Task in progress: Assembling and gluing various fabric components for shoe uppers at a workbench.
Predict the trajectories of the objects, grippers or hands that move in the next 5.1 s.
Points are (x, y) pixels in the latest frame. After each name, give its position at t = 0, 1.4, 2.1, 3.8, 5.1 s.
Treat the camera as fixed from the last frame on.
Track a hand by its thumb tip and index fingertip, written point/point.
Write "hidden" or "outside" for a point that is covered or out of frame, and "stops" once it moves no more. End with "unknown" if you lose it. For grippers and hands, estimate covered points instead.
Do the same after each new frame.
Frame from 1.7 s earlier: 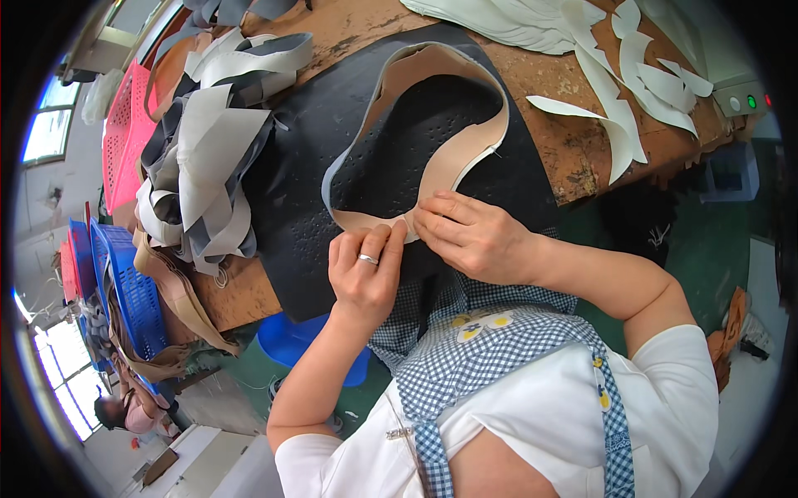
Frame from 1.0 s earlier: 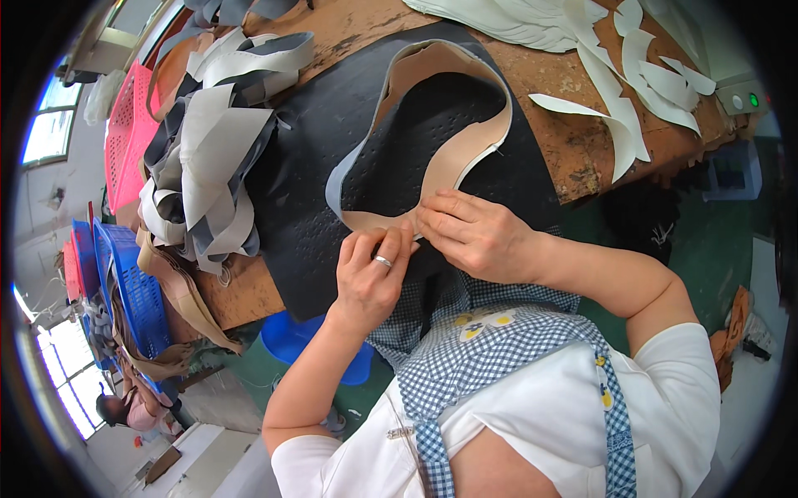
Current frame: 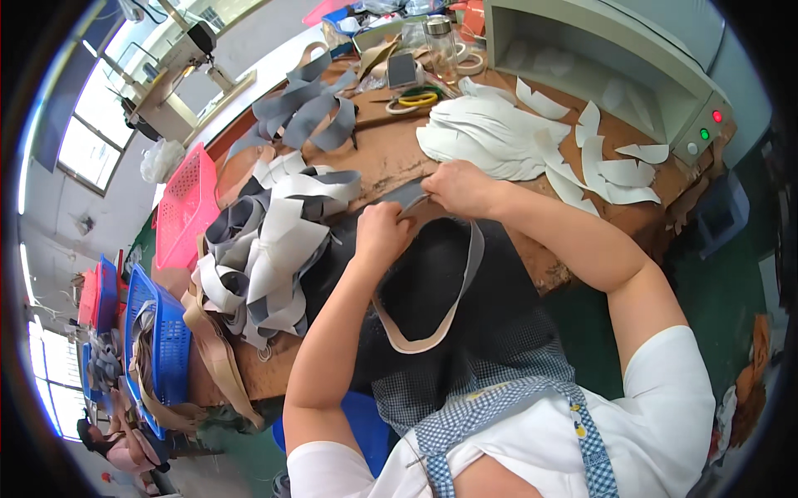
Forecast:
tan and gray fabric loop: (414, 205) (435, 325) (439, 326) (365, 309) (364, 307)
smartphone: (401, 70) (406, 73) (408, 80) (414, 81) (412, 85)
left hand: (413, 222)/(397, 220) (369, 322)/(346, 299) (376, 264)/(372, 263) (352, 304)/(365, 312) (353, 307)/(366, 316)
right hand: (435, 194)/(439, 191) (405, 90)/(434, 69) (396, 243)/(387, 232) (405, 121)/(400, 127) (413, 110)/(402, 118)

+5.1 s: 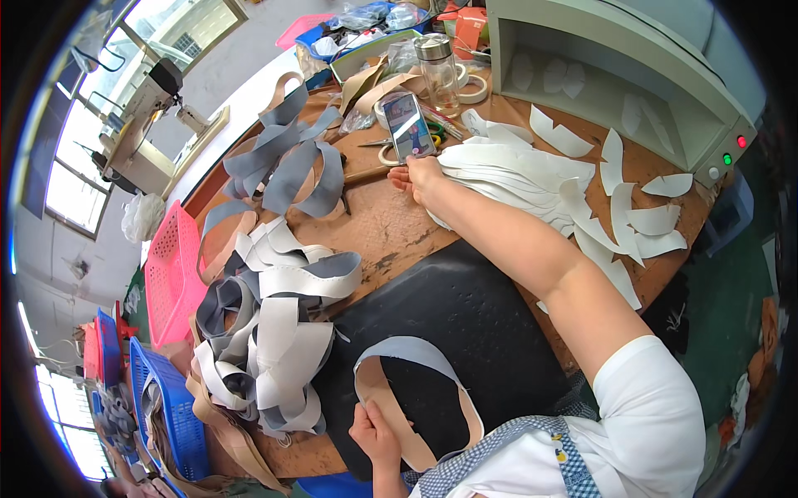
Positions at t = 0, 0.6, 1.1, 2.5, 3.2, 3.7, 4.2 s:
tan and gray fabric loop: (382, 398) (382, 398) (380, 398) (377, 399) (382, 398) (394, 400) (400, 403)
smartphone: (408, 127) (408, 127) (408, 127) (409, 126) (409, 107) (411, 116) (415, 113)
left hand: (370, 402)/(384, 406) (370, 402)/(383, 404) (368, 403)/(380, 406) (367, 404)/(378, 408) (371, 402)/(380, 412) (381, 390)/(384, 402) (389, 403)/(400, 410)
right hand: (409, 154)/(398, 164) (410, 154)/(399, 164) (408, 155)/(394, 167) (408, 155)/(393, 168) (410, 126)/(402, 129) (395, 315)/(384, 297) (418, 158)/(430, 138)

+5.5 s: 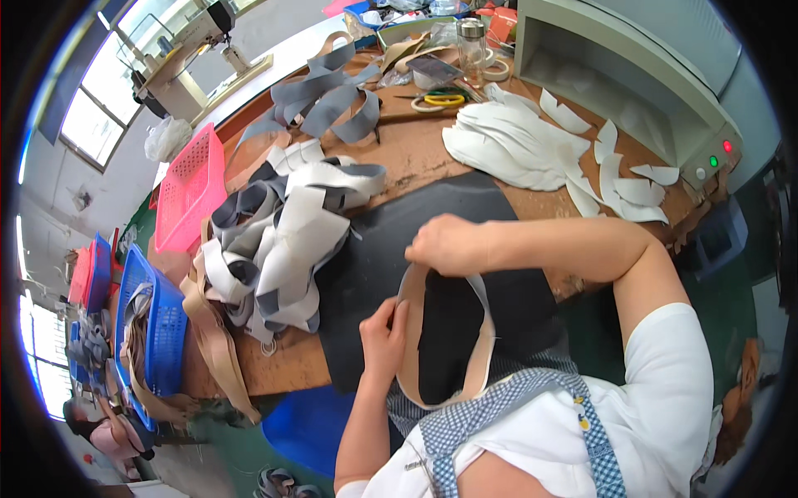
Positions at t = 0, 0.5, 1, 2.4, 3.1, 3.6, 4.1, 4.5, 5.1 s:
tan and gray fabric loop: (411, 311) (413, 265) (428, 214) (407, 287) (409, 288) (408, 285) (409, 283) (409, 285) (437, 215)
smartphone: (434, 68) (434, 68) (434, 68) (429, 70) (433, 75) (439, 85) (440, 82) (440, 83) (452, 80)
left hand: (399, 304)/(400, 304) (379, 316)/(392, 308) (485, 291)/(479, 262) (470, 300)/(473, 287) (471, 298)/(472, 287) (471, 295)/(471, 285) (470, 294)/(471, 285) (470, 295)/(471, 285) (431, 281)/(439, 273)
right hand: (428, 267)/(423, 256) (463, 209)/(462, 210) (490, 219)/(493, 223) (461, 79)/(452, 69) (433, 101)/(455, 75) (455, 104)/(458, 86) (447, 101)/(450, 88) (446, 104)/(449, 91) (502, 267)/(500, 253)

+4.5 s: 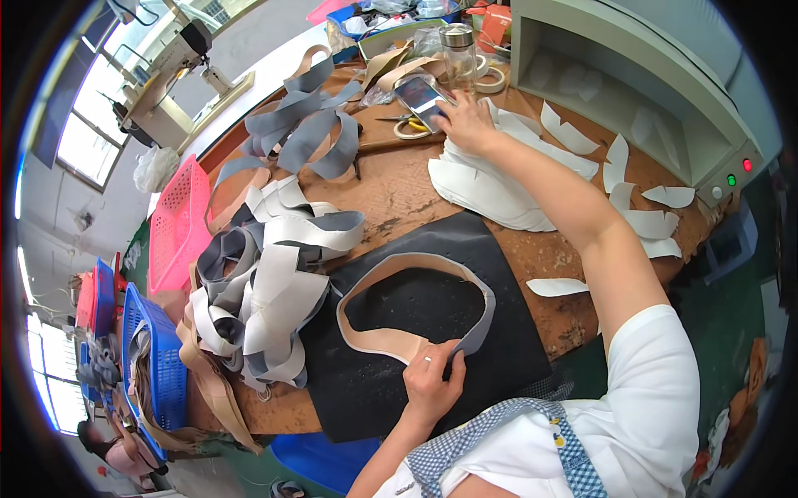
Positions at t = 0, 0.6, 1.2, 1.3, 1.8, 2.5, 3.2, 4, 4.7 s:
tan and gray fabric loop: (393, 342) (414, 279) (400, 277) (392, 280) (375, 275) (361, 290) stops
left hand: (457, 350)/(457, 343) (411, 350)/(417, 345) (452, 375)/(450, 365) (457, 372)/(451, 360) (441, 359)/(438, 355) (435, 362)/(435, 362) (433, 359)/(434, 359) stops
right hand: (434, 122)/(438, 106) (488, 337)/(486, 320) (484, 359)/(489, 350) (474, 357)/(480, 347) (450, 355)/(457, 344) (422, 109)/(422, 94) (463, 122)/(453, 110) (469, 130)/(446, 118) (471, 128)/(452, 114)

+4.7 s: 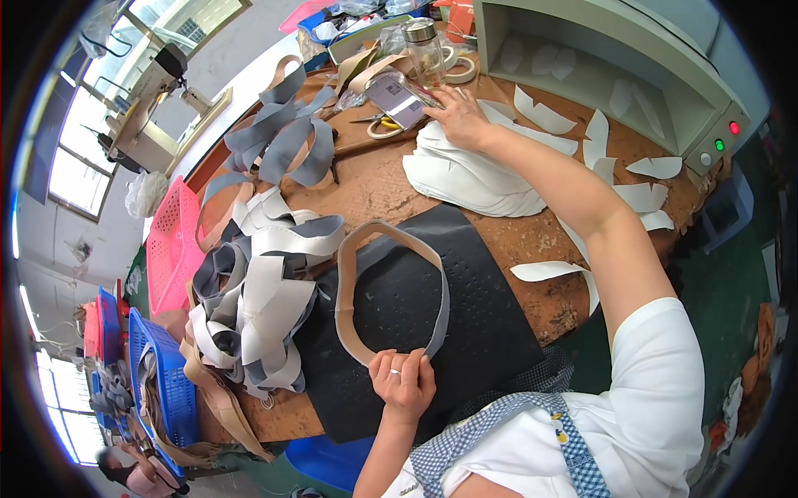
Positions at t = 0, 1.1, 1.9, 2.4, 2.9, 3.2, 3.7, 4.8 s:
tan and gray fabric loop: (345, 296) (348, 295) (352, 300) (286, 157) (299, 151) stops
smartphone: (398, 100) (397, 100) (393, 83) stops
white and gray fabric loop: (272, 300) (272, 300) (272, 300) (272, 300) (272, 300) (272, 300) (303, 221) (545, 130)
tangled bunch of white and gray fabric bands: (295, 234) (295, 234) (295, 234) (295, 234) (295, 234) (304, 244) (284, 251) (335, 219)
left hand: (420, 354)/(421, 353) (424, 354)/(424, 353) (427, 358)/(428, 355) (235, 213)/(228, 204) (275, 203)/(259, 200) (286, 216)/(277, 222) (302, 281)/(252, 233) (260, 244)/(259, 211)
right hand: (444, 122)/(423, 111) (406, 132)/(423, 99) (392, 108)/(409, 82) (504, 182)/(490, 158) (544, 212)/(532, 194) (425, 248)/(406, 230) (328, 174)/(322, 172) (541, 39)/(523, 64)

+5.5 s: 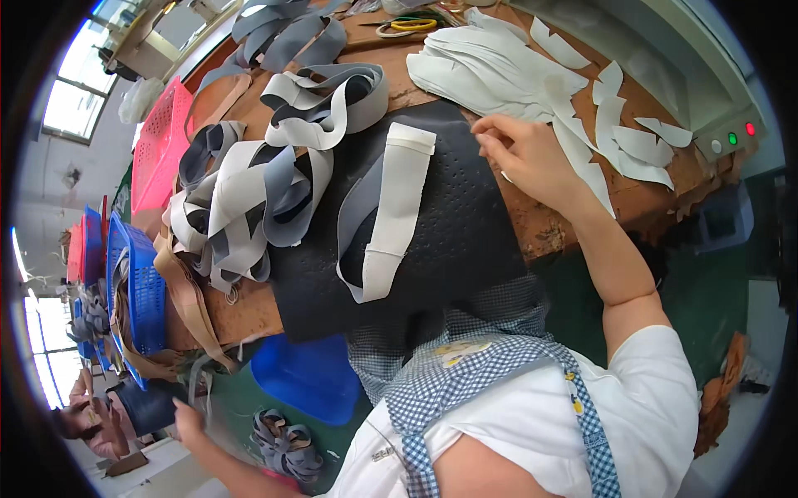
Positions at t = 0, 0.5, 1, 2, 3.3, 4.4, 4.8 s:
white and gray fabric loop: (389, 209) (393, 210) (460, 201) (442, 215) (421, 170) (416, 181) (416, 181)
curved white reinforcement piece: (567, 112) (567, 112) (567, 112) (567, 112) (581, 131) (618, 88) (639, 65)
left hand: (194, 401)/(176, 388) (341, 209)/(330, 200) (389, 183)/(387, 184) (420, 305)/(420, 287) (468, 262)/(476, 239) (511, 255)/(517, 246) (499, 260)/(505, 255)
right hand: (485, 135)/(480, 131) (426, 133)/(428, 126) (536, 159)/(523, 145) (464, 102)/(463, 75) (592, 150)/(593, 138) (635, 120)/(633, 106) (658, 99)/(656, 88)

